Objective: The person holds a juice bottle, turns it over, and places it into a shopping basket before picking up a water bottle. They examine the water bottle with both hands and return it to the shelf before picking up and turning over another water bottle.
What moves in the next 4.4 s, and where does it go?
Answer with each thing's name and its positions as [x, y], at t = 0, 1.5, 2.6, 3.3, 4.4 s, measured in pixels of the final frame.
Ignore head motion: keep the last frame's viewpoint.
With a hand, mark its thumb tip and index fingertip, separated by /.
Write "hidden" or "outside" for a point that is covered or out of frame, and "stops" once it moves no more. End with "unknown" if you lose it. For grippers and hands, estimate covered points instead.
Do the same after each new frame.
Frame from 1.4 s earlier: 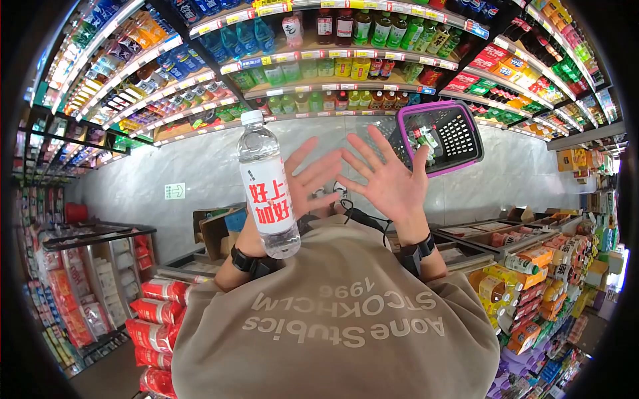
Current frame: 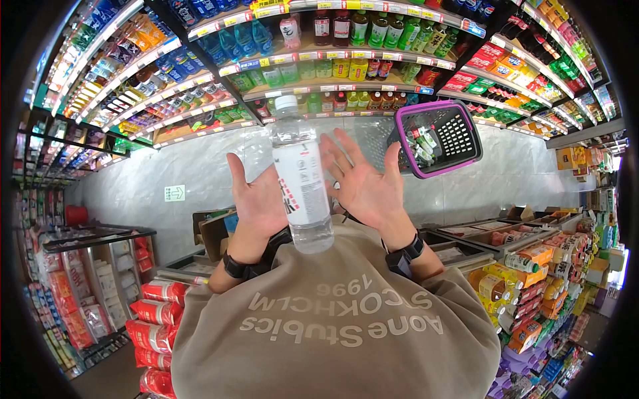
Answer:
clear water bottle with white label: [302, 177] [339, 174] [286, 166] [374, 173] [357, 170]
left hand: [227, 152]/[310, 140] [232, 140]/[293, 129] [226, 148]/[304, 132] [211, 151]/[287, 119] [217, 150]/[284, 123]
right hand: [401, 141]/[336, 131] [412, 141]/[339, 133] [432, 138]/[370, 114] [410, 141]/[350, 129] [420, 132]/[343, 120]

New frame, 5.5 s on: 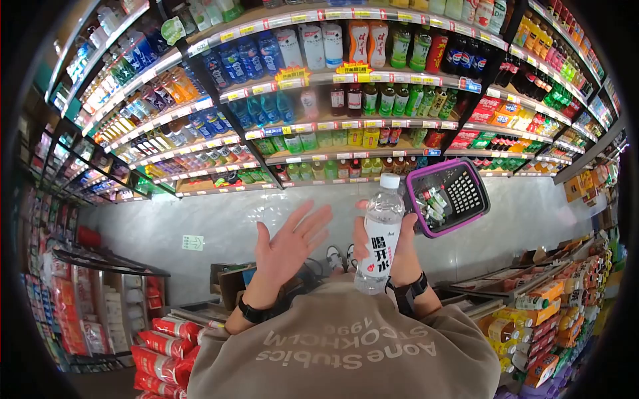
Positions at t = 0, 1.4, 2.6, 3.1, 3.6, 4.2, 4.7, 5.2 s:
clear water bottle with white label: [379, 237] [337, 246] [332, 239] [320, 248] [340, 251] [372, 252] [380, 246] [346, 208]
left hand: [256, 219]/[312, 202] [329, 277]/[331, 265] [323, 273]/[327, 258] [311, 279]/[318, 261] [330, 291]/[339, 274] [363, 286]/[365, 266] [367, 277]/[368, 250] [341, 235]/[342, 211]
right hand: [422, 211]/[356, 204] [372, 216]/[345, 207] [351, 207]/[338, 210] [342, 218]/[329, 219] [364, 225]/[350, 228] [396, 221]/[381, 225] [411, 218]/[393, 218] [381, 184]/[348, 172]

